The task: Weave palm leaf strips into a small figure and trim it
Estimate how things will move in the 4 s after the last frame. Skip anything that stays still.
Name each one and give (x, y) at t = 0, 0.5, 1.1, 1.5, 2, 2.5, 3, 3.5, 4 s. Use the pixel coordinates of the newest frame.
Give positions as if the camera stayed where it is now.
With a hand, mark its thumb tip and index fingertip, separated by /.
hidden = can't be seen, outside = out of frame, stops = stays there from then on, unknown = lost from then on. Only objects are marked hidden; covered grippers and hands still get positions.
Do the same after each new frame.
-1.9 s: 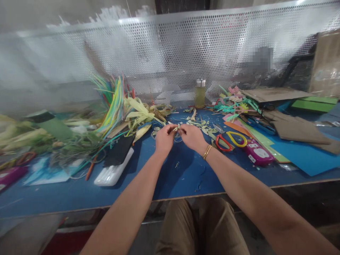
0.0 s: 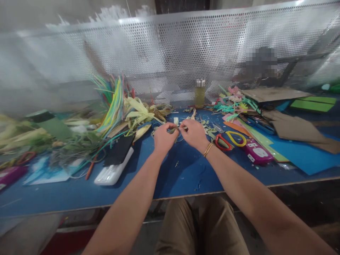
pale woven leaf figure: (176, 126) (179, 128) (179, 128) (179, 129) (182, 129) (177, 129) (180, 131) (178, 133) (177, 128)
right hand: (182, 129)/(181, 130) (182, 122)/(183, 129) (178, 125)/(181, 130) (179, 124)/(185, 131) (182, 121)/(182, 124) (182, 128)/(177, 120) (178, 127)/(177, 129) (177, 130)/(175, 130) (182, 126)/(180, 123)

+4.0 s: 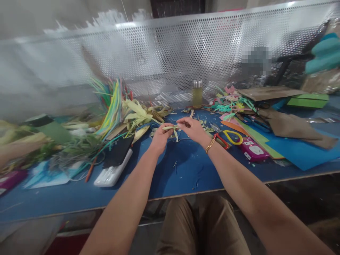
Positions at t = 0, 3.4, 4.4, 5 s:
pale woven leaf figure: (174, 128) (181, 126) (175, 128) (174, 128)

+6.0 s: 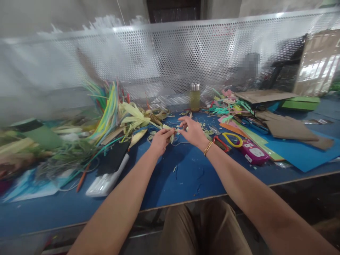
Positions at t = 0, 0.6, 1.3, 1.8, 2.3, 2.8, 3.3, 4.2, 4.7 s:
right hand: (178, 131)/(176, 123) (177, 128)/(178, 130) (175, 131)/(172, 133) (182, 130)/(176, 121) unknown

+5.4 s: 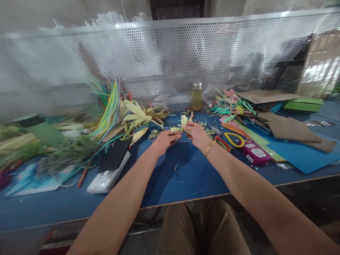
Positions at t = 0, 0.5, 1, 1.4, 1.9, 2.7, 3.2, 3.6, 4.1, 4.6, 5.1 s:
pale woven leaf figure: (181, 127) (178, 128) (178, 129) (180, 128) (179, 128) (178, 129) (179, 128) (176, 126) (174, 127) stops
left hand: (183, 136)/(181, 134) (181, 132)/(179, 132) (180, 133)/(178, 135) (171, 122)/(178, 132) (169, 120)/(179, 133) (181, 134)/(178, 134) (180, 131)/(178, 131) (177, 128)/(175, 130) (176, 128)/(174, 128) stops
right hand: (181, 126)/(188, 124) (178, 128)/(183, 125) (176, 129)/(180, 132) (180, 125)/(184, 131) (179, 125)/(182, 130) (179, 125)/(181, 128) (182, 121)/(185, 124) (183, 124)/(182, 125) (177, 131)/(179, 129) (178, 130)/(178, 131) (177, 131)/(178, 133)

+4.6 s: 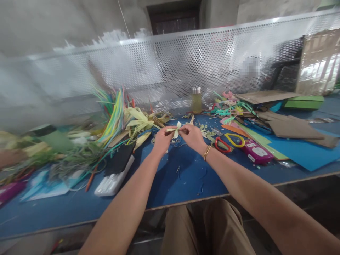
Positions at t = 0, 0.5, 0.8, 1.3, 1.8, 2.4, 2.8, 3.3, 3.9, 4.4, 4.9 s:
pale woven leaf figure: (176, 130) (175, 132) (175, 133) (180, 139) (179, 139) (179, 134) (181, 135) (178, 134) (181, 133) (181, 134) (175, 134)
left hand: (176, 133)/(177, 129) (176, 133)/(176, 130) (177, 133)/(179, 130) (182, 138)/(181, 140) (181, 139)/(179, 139) (180, 136)/(179, 134) (181, 137)/(178, 134) (179, 135)/(178, 137) (182, 134)/(180, 138) (183, 135)/(178, 139) (176, 131)/(175, 134)
right hand: (180, 133)/(179, 133) (178, 133)/(179, 136) (184, 126)/(180, 126) (178, 134)/(177, 135) (177, 134)/(175, 136) (184, 127)/(184, 121) (180, 127)/(182, 133) (178, 129)/(183, 134) (179, 128)/(185, 134) (179, 128)/(185, 134) (186, 132)/(181, 125)

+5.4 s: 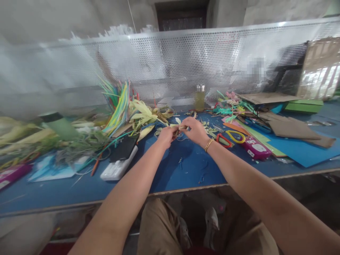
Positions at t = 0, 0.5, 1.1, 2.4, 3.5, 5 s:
left hand: (181, 126)/(178, 128) (180, 124)/(179, 121) (177, 123)/(175, 124) (178, 125)/(176, 124) (182, 125)/(181, 124) (177, 122)/(175, 124)
right hand: (182, 129)/(180, 129) (181, 126)/(186, 127) (183, 125)/(183, 128) (185, 126)/(185, 127) (185, 123)/(184, 125) (178, 127)/(177, 129)

